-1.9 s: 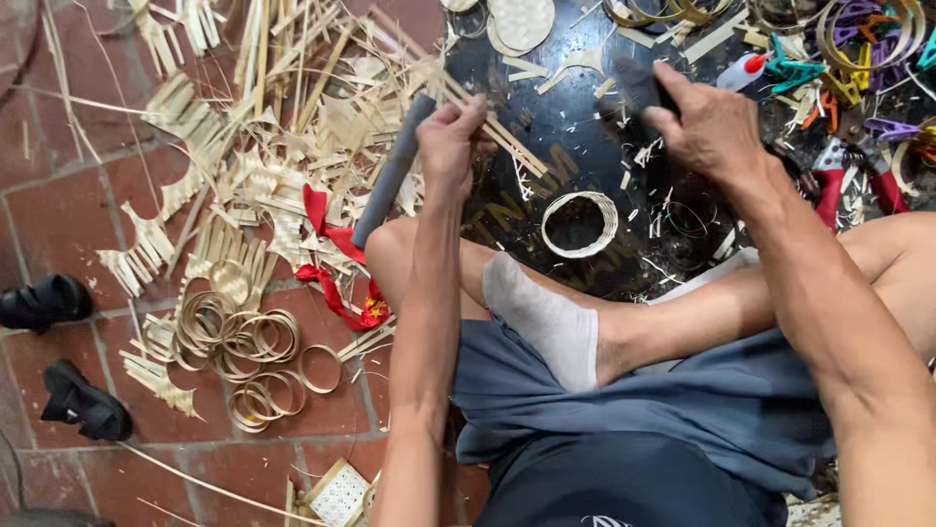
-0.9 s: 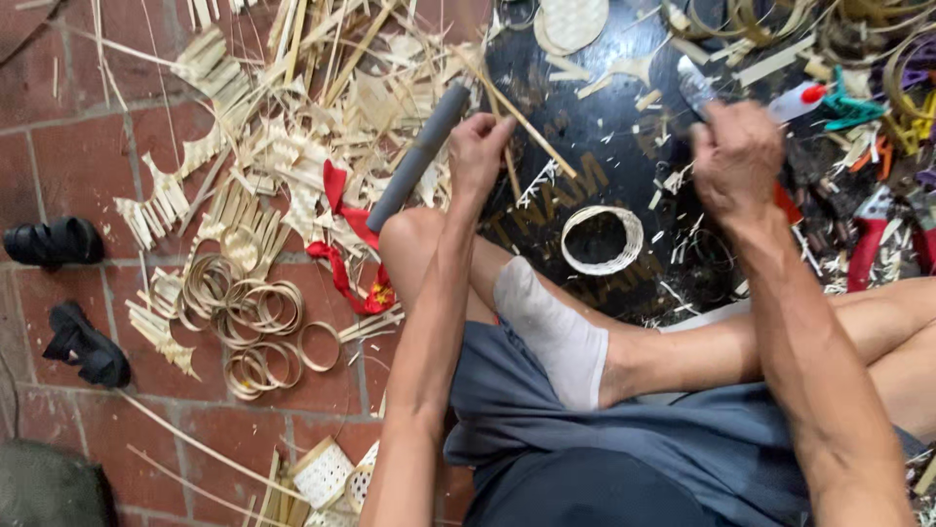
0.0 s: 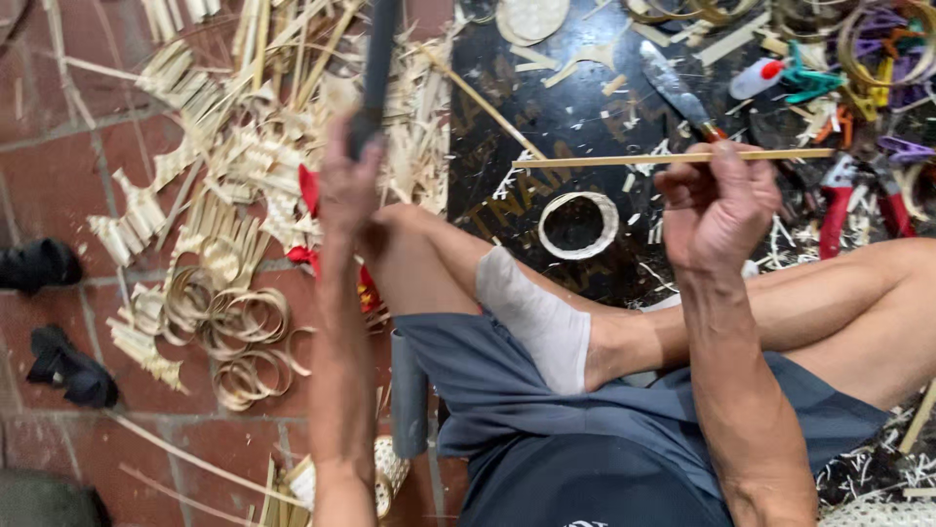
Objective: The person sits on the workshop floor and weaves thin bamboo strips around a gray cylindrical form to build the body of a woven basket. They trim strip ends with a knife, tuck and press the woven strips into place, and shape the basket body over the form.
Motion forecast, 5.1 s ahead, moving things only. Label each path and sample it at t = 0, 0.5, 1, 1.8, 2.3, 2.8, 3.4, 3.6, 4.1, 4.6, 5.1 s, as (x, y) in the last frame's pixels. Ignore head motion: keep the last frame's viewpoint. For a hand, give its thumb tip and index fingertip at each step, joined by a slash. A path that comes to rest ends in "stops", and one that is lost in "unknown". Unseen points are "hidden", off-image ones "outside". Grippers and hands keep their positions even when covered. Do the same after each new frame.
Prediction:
gray plastic pipe form: (376, 76) (569, 174) (669, 329) (660, 309) (653, 295) (620, 235) (481, 161) (370, 99) (373, 206) stops
thin bamboo strip: (673, 158) (744, 240) (614, 274) (616, 298) (618, 313) (579, 270) (471, 240) (506, 223) (451, 262) (494, 264) (477, 265)
dark metal scissors: (684, 198) (684, 198) (684, 198) (684, 198) (684, 198) (684, 198) (684, 198) (684, 198) (684, 198) (680, 187) (651, 274)
left hand: (390, 140)/(372, 109) (535, 212)/(561, 200) (592, 316)/(599, 292) (607, 329)/(626, 286) (597, 314)/(624, 307) (562, 278)/(581, 259) (431, 207)/(441, 191) (357, 159)/(360, 152) (410, 241)/(422, 220) (507, 281)/(513, 268) (529, 305)/(531, 299)
right hand: (730, 146)/(722, 152) (832, 253)/(802, 257) (612, 245)/(605, 237) (631, 333)/(632, 317) (648, 327)/(664, 256) (594, 264)/(600, 220) (495, 261)/(490, 256) (516, 261)/(508, 258) (475, 282)/(471, 269) (686, 242)/(708, 210) (653, 295)/(656, 254)

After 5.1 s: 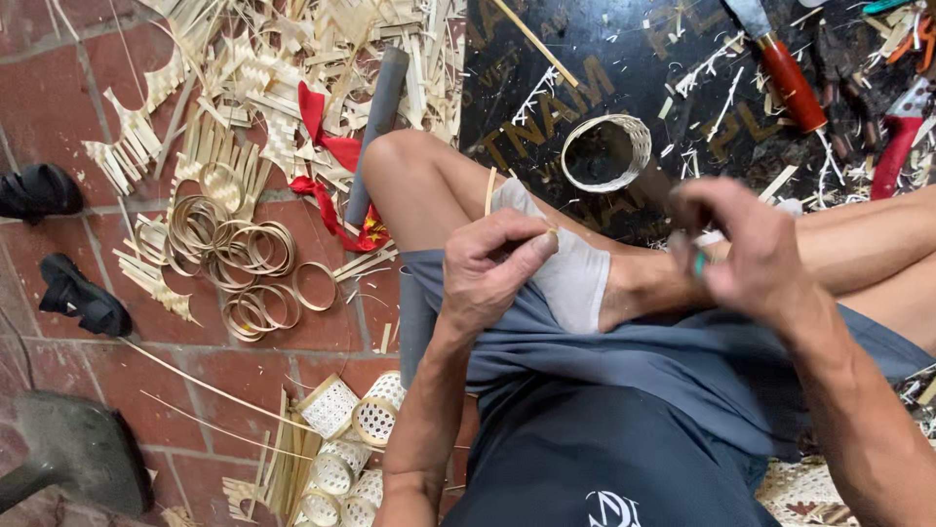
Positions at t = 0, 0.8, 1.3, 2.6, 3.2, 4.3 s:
thin bamboo strip: (491, 198) (492, 204) (488, 204) (488, 139) (442, 149) (593, 98)
dark metal scissors: (680, 212) (610, 272) (664, 248) (725, 99) stops
small woven bamboo basket body: (605, 152) (605, 152) (605, 152) (592, 157) (584, 153) (578, 118)
left hand: (545, 243)/(548, 236) (540, 285)/(541, 267) (528, 268)/(528, 261) (500, 146)/(490, 135) (558, 157)/(552, 133) (556, 155)/(554, 123)
right hand: (677, 237)/(686, 193) (658, 308)/(618, 238) (669, 250)/(642, 210) (619, 136)/(619, 125) (608, 135)/(613, 127) (633, 122)/(633, 109)

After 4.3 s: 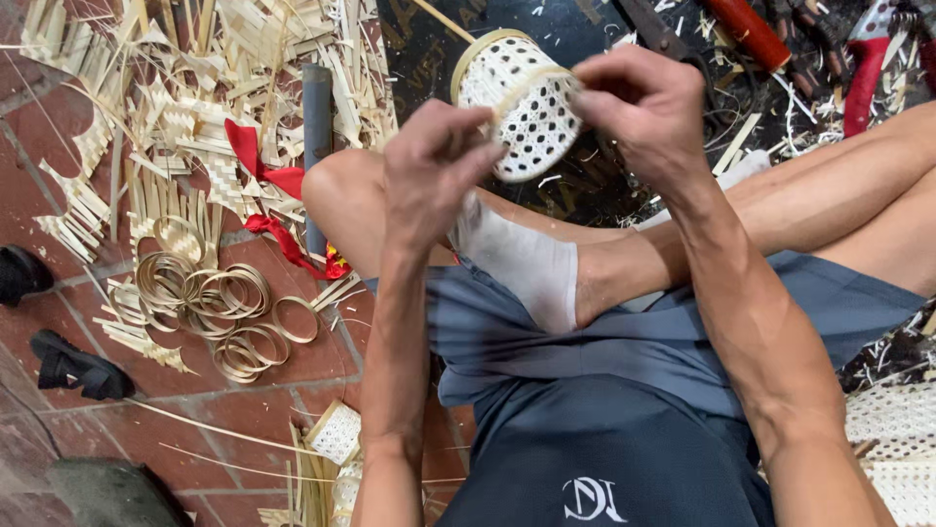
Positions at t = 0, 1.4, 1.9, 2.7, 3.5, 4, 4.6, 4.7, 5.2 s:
thin bamboo strip: (529, 81) (407, 282) (493, 388) (750, 205) (577, 144) (552, 103) (548, 106) (547, 106) (542, 111)
small woven bamboo basket body: (518, 105) (551, 138) (550, 138) (541, 134) (545, 140) (553, 141) (542, 144) (541, 145) (538, 151)
left hand: (502, 149)/(494, 116) (198, 333)/(279, 305) (221, 478)/(318, 458) (507, 113)/(499, 93) (515, 216)/(522, 196) (529, 201)/(540, 184) (525, 172)/(525, 176) (520, 176)/(522, 180) (516, 200)/(526, 184)
right hand: (578, 97)/(576, 83) (541, 99)/(520, 88) (617, 218)/(566, 231) outside/(910, 183) (659, 200)/(646, 180) (573, 215)/(590, 198) (573, 215)/(576, 199) (572, 216)/(575, 199) (561, 213)/(574, 192)

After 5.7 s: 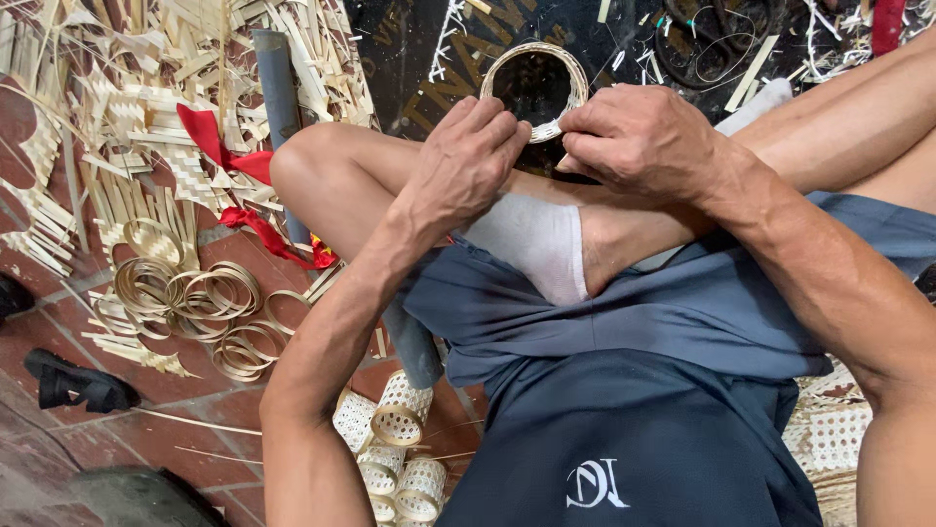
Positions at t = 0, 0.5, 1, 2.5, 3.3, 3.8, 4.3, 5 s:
thin bamboo strip: (535, 47) (534, 46) (530, 45) (543, 45) (533, 173) (527, 190) (511, 176) (500, 168)
small woven bamboo basket body: (534, 92) (530, 90) (526, 91) (544, 91) (530, 192) (524, 202) (512, 198) (505, 198)
left hand: (512, 158)/(522, 125) (506, 151)/(520, 122) (501, 154)/(514, 130) (520, 153)/(520, 145) (516, 293)/(524, 250) (520, 298)/(525, 257) (508, 286)/(515, 249) (509, 283)/(516, 245)
right hand: (566, 170)/(579, 145) (564, 172)/(577, 151) (554, 165)/(569, 145) (534, 132)/(550, 110) (583, 263)/(573, 248) (583, 270)/(569, 255) (569, 259)/(562, 241) (573, 248)/(538, 227)

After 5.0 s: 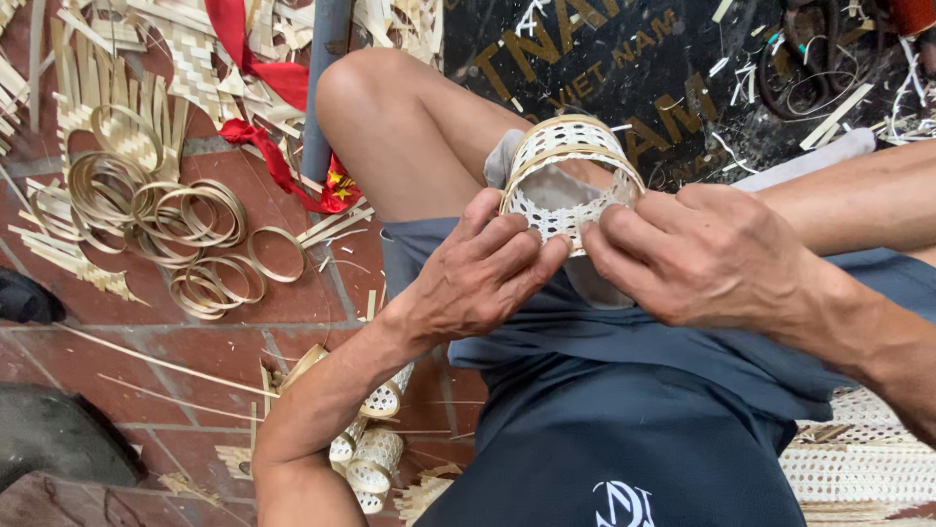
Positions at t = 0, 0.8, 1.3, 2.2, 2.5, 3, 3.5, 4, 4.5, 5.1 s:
thin bamboo strip: (570, 149) (571, 185) (572, 195) (591, 209) (591, 207) (587, 157) (586, 153) (590, 145) (597, 145) (566, 164)
small woven bamboo basket body: (572, 183) (571, 199) (573, 202) (588, 209) (590, 211) (585, 181) (584, 181) (591, 183) (597, 183) (603, 190)
left hand: (545, 273)/(567, 235) (541, 279)/(559, 244) (542, 272)/(557, 247) (539, 294)/(556, 262) (543, 302)/(560, 268) (564, 275)/(581, 238) (567, 267)/(579, 238) (527, 260)/(550, 227) (537, 267)/(542, 244) (647, 286)/(638, 239)
right hand: (625, 251)/(596, 222) (646, 267)/(611, 245) (644, 275)/(620, 254) (650, 264)/(642, 262) (657, 278)/(637, 259) (638, 256)/(608, 229) (629, 256)/(602, 236) (624, 270)/(620, 259) (619, 272)/(615, 258) (642, 175)/(657, 165)

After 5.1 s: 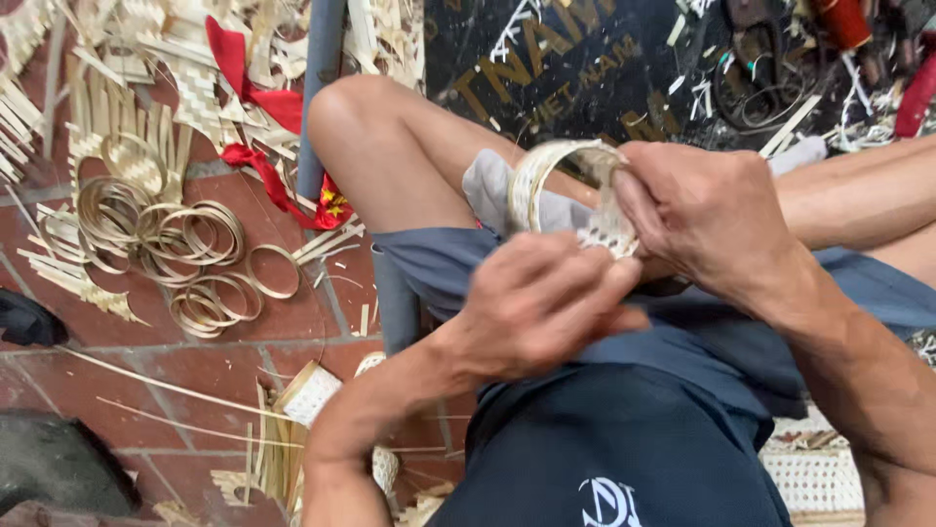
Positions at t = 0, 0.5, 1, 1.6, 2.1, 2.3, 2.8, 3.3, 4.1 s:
thin bamboo strip: (538, 176) (547, 158) (534, 154) (536, 145) (538, 124) (534, 124) (561, 256) (559, 290) (556, 212)
small woven bamboo basket body: (573, 198) (572, 213) (545, 204) (544, 197) (543, 181) (540, 182) (557, 208) (550, 236) (557, 228)
left hand: (615, 284)/(602, 239) (539, 199)/(545, 162) (495, 201)/(486, 145) (517, 162)/(512, 141) (518, 139)/(520, 121) (517, 141)/(517, 125) (525, 182)/(517, 154) (530, 247)/(507, 241) (522, 279)/(505, 233)
right hand: (612, 185)/(625, 175) (583, 178)/(610, 174) (581, 184)/(582, 152) (540, 152)/(543, 139) (532, 136)/(527, 124) (530, 141)/(527, 128) (579, 165)/(568, 152) (595, 250)/(599, 215) (606, 256)/(607, 210)

